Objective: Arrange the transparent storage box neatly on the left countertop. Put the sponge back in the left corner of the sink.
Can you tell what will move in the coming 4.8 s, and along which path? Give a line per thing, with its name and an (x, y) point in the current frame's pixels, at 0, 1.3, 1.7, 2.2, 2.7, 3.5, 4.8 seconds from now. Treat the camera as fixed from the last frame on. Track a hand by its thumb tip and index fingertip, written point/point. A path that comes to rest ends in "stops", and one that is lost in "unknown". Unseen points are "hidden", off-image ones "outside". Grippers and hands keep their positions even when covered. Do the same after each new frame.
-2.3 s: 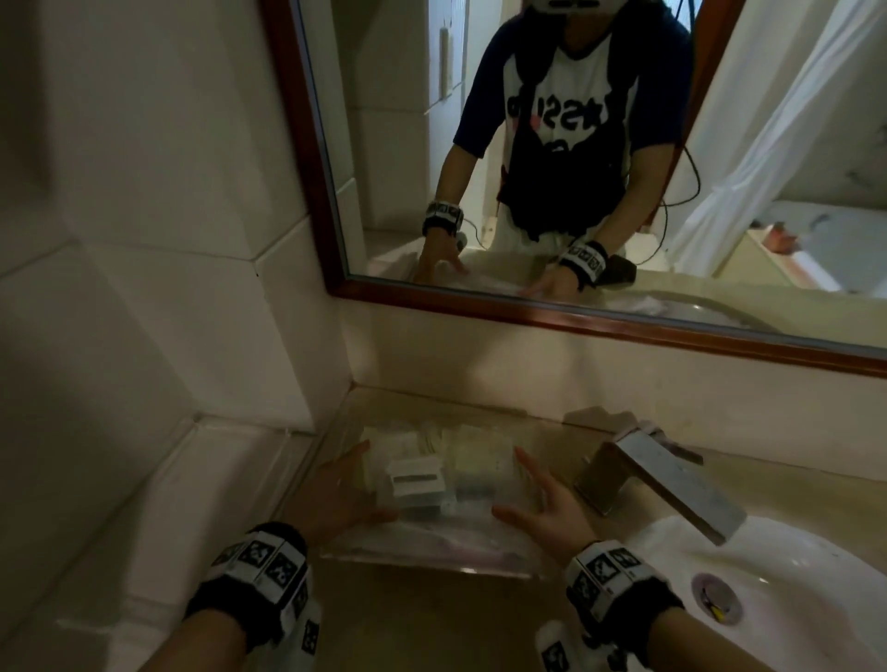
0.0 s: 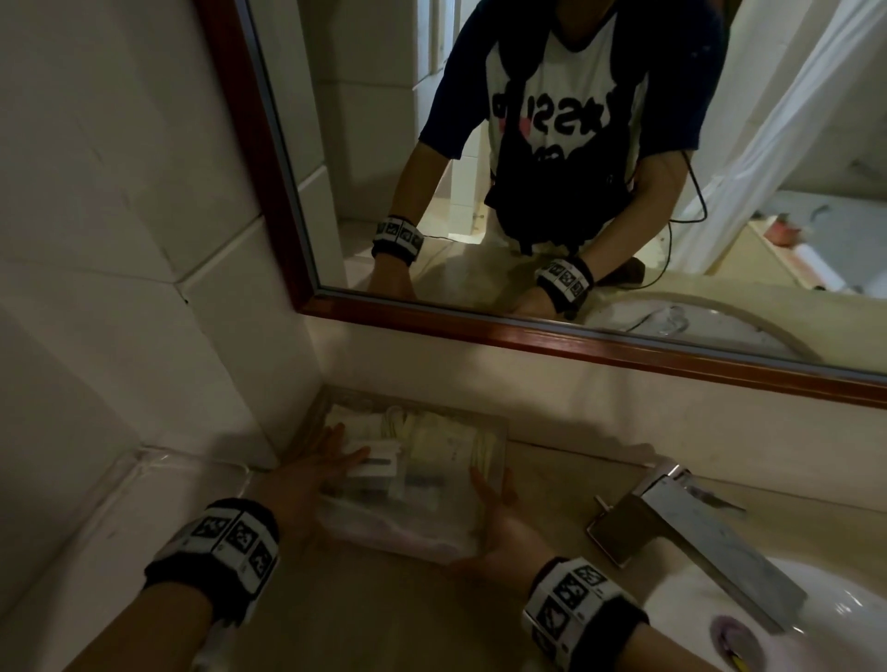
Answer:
transparent storage box with toiletries: (402, 474) (393, 495) stops
dark brown sponge: hidden outside outside outside outside (152, 626) outside
left hand: (337, 521)/(355, 432) outside outside outside outside/(599, 621) (149, 653)/(104, 636) outside
right hand: (424, 564)/(476, 464) outside outside outside outside/(656, 643) (187, 609)/(175, 537) (119, 628)/(101, 623)

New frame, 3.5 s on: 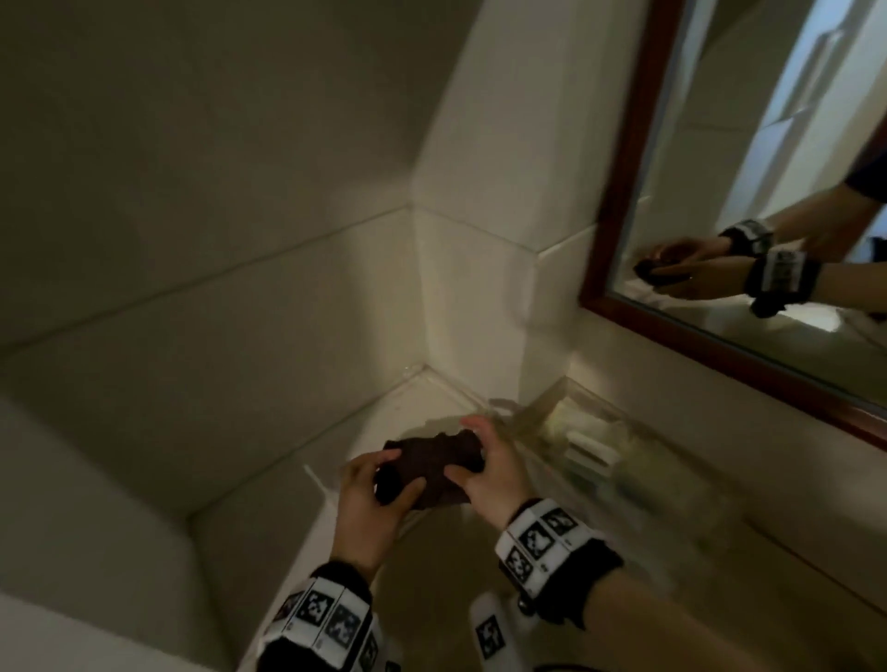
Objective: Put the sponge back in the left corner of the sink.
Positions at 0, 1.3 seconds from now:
dark brown sponge: (431, 468) (375, 480)
left hand: (425, 483)/(411, 455) (376, 483)/(366, 471)
right hand: (450, 472)/(456, 424) (399, 463)/(387, 455)

